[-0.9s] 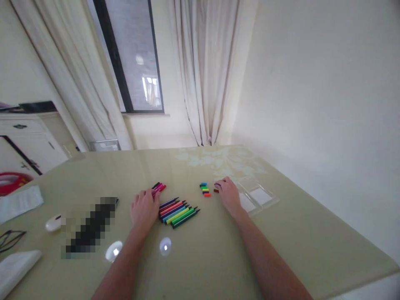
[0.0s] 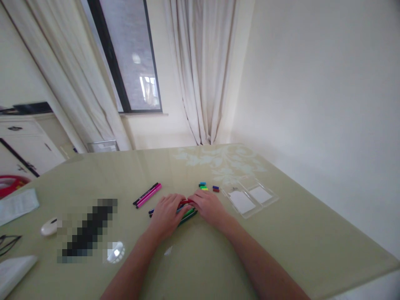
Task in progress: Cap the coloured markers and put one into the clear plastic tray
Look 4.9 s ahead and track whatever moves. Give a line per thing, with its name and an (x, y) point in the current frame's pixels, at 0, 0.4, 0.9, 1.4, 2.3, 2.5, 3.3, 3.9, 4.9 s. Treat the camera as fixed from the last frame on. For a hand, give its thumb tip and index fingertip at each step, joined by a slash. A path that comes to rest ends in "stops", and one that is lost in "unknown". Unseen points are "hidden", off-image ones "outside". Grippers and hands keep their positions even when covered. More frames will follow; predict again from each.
magenta marker: (148, 194) (148, 194) (148, 194) (148, 194) (148, 194) (148, 194) (152, 190) (183, 194) (157, 195)
pink marker: (149, 197) (149, 197) (152, 195) (154, 194) (182, 204) (173, 204) (160, 203) stops
red marker: (182, 203) (179, 205) (170, 205) (162, 205) stops
magenta cap: hidden hidden hidden hidden hidden hidden hidden (192, 192) (214, 181)
red cap: hidden (191, 200) (215, 187) (216, 191) stops
pink cap: hidden hidden hidden hidden hidden (194, 196) (217, 182) hidden hidden
left hand: (189, 205)/(185, 204) (188, 203)/(176, 213) (166, 194)/(164, 198) (154, 196)/(152, 196) (189, 204)/(183, 209) (185, 201)/(174, 207) (149, 195)/(149, 191) (177, 194)/(179, 195) (162, 192)/(157, 195)
right hand: (190, 203)/(189, 202) (190, 203)/(188, 203) (214, 188)/(213, 189) (215, 191)/(215, 192) (190, 205)/(187, 204) (193, 198)/(191, 197) (222, 185)/(215, 185) (193, 193)/(191, 185) (214, 182)/(211, 183)

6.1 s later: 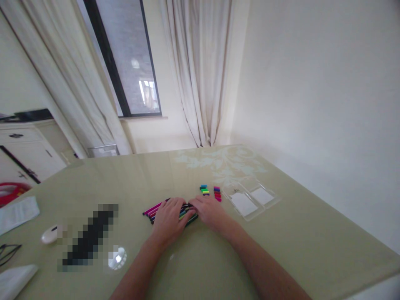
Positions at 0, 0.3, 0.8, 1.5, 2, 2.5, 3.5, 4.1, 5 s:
dark green marker: (191, 221) (191, 221) (191, 221) (194, 219) (186, 213) (174, 207) stops
bright green marker: (185, 221) (185, 221) (185, 221) (191, 217) (183, 212) (171, 206) hidden (168, 209) (168, 209)
yellow-green marker: (179, 220) (179, 220) (179, 220) (179, 215) (180, 211) (168, 205) hidden (163, 207) (163, 207)
black marker: (182, 208) (182, 208) (152, 199) (152, 206) (148, 207) (142, 201) stops
magenta marker: (154, 208) (154, 208) (154, 208) (154, 208) (152, 207) (145, 201) (144, 203) (145, 201) (146, 199)
pink marker: (160, 207) (160, 207) (160, 207) (160, 207) (155, 208) hidden hidden hidden (153, 197)
black cap: hidden hidden (216, 184) (215, 191) (215, 199) (215, 197) (216, 199) (216, 199) hidden
left hand: (191, 208)/(185, 209) (192, 207)/(180, 215) (161, 195)/(156, 200) (200, 215)/(184, 194) (189, 212)/(165, 195) (178, 206)/(157, 191) (169, 202)/(157, 193) (165, 197)/(164, 191) (181, 206)/(179, 209)
right hand: (192, 207)/(190, 207) (192, 208)/(189, 207) (215, 184)/(212, 184) (214, 193)/(212, 195) (216, 202)/(216, 200) (217, 199)/(216, 199) (232, 184)/(232, 183) (219, 186)/(216, 186) (199, 199)/(197, 192)

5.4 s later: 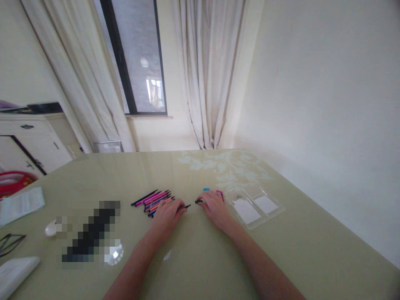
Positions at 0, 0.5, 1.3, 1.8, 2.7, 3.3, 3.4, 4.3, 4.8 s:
dark green marker: (180, 210) (185, 209) (186, 210) (206, 239) (201, 241) stops
bright green marker: (171, 212) (171, 212) (171, 212) (171, 212) (183, 208) (188, 211) (189, 210) (197, 236) (197, 236)
yellow-green marker: (168, 210) (168, 210) (168, 210) (168, 210) (168, 210) (168, 210) (168, 210) (173, 208) (185, 207)
bright green cap: hidden hidden hidden (206, 195) (199, 200) (196, 208) (196, 207) hidden hidden
left hand: (185, 209)/(183, 210) (188, 208)/(187, 209) (192, 209)/(193, 209) (207, 232)/(206, 229) (189, 206)/(187, 206) (193, 210)/(191, 211) (194, 210)/(193, 208) (173, 207)/(172, 208) (186, 207)/(184, 209)
right hand: (199, 202)/(196, 202) (194, 204)/(190, 206) (195, 200)/(194, 203) (206, 198)/(205, 192) (198, 200)/(195, 201) (195, 206)/(193, 209) (195, 204)/(194, 207) (199, 207)/(196, 205) (197, 201)/(196, 201)

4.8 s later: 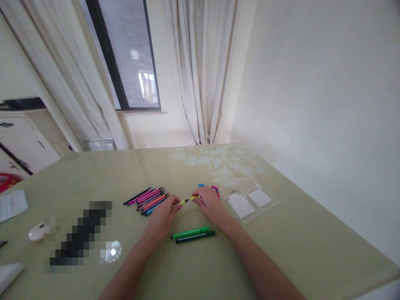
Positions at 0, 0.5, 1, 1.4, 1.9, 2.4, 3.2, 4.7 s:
yellow-green marker: (178, 205) (181, 207) (188, 224) (189, 228) stops
light blue marker: (156, 208) (156, 208) (156, 208) (164, 202) (167, 203) (166, 204) (164, 207) (164, 207)
navy marker: (155, 205) (155, 205) (155, 205) (157, 205) (159, 205) (177, 202) (185, 217) (186, 224)
orange marker: (154, 203) (154, 203) (154, 203) (154, 203) (154, 203) (154, 203) (154, 203) (182, 201)
navy cap: hidden hidden (203, 196) (202, 198) (194, 200) (193, 196) hidden hidden
orange cap: hidden hidden (205, 199) (205, 199) (205, 199) (205, 199) (205, 199) (193, 196)
left hand: (181, 204)/(179, 206) (185, 206)/(183, 210) (195, 222)/(191, 223) (160, 201)/(159, 200) (164, 203)/(163, 203) (180, 202)/(181, 203) (190, 216)/(190, 218) (181, 201)/(182, 203)
right hand: (192, 198)/(191, 198) (190, 201)/(189, 205) (204, 191)/(202, 192) (202, 199)/(199, 198) (195, 201)/(192, 203) (193, 197)/(188, 197) (208, 182)/(203, 183) (195, 194)/(192, 196)

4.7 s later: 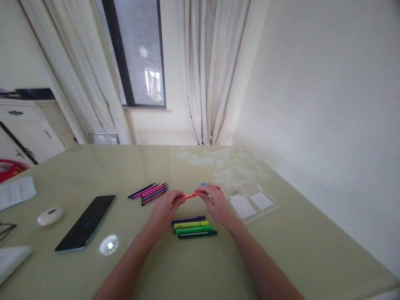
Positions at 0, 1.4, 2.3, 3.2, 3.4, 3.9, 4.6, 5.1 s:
orange marker: (186, 197) (189, 217) stops
black marker: hidden (144, 189) (179, 190) (185, 196) (187, 197) (192, 211) stops
magenta marker: (145, 191) (145, 191) (145, 191) (145, 191) (145, 191) (145, 191) (153, 184) (184, 193)
black cap: hidden (208, 199) (205, 187) (196, 194) (198, 194) hidden hidden hidden
magenta cap: hidden hidden hidden hidden hidden (217, 194) (207, 189) (203, 190)
left hand: (185, 198)/(185, 200) (147, 188)/(147, 189) (178, 191)/(180, 189) (184, 197)/(187, 195) (187, 198)/(190, 197) (178, 196)/(180, 196) (152, 184)/(152, 184) (179, 192)/(181, 191)
right hand: (199, 192)/(195, 193) (208, 201)/(206, 202) (203, 188)/(201, 187) (199, 194)/(195, 197) (200, 191)/(197, 194) (218, 193)/(219, 196) (206, 191)/(204, 191) (201, 192)/(200, 190)

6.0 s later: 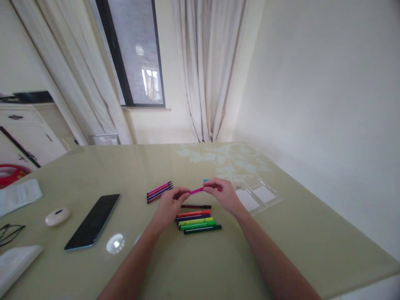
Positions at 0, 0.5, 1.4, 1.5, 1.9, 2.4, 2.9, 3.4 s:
red marker: (159, 191) (161, 192) (163, 193) (163, 193) (163, 193) (187, 190) (192, 192) (193, 199)
red cap: hidden hidden (213, 185) (211, 185) (208, 186) (205, 185) (202, 189) hidden
left hand: (189, 193)/(190, 193) (161, 186)/(163, 186) (157, 187)/(156, 190) (157, 187)/(157, 188) (159, 190)/(159, 193) (182, 190)/(184, 189) (186, 192)/(189, 193) (172, 187)/(175, 188)
right hand: (205, 186)/(204, 185) (219, 190)/(219, 191) (211, 187)/(211, 188) (209, 187)/(208, 188) (206, 188)/(206, 190) (204, 186)/(203, 184) (201, 188)/(200, 188) (204, 196)/(202, 195)

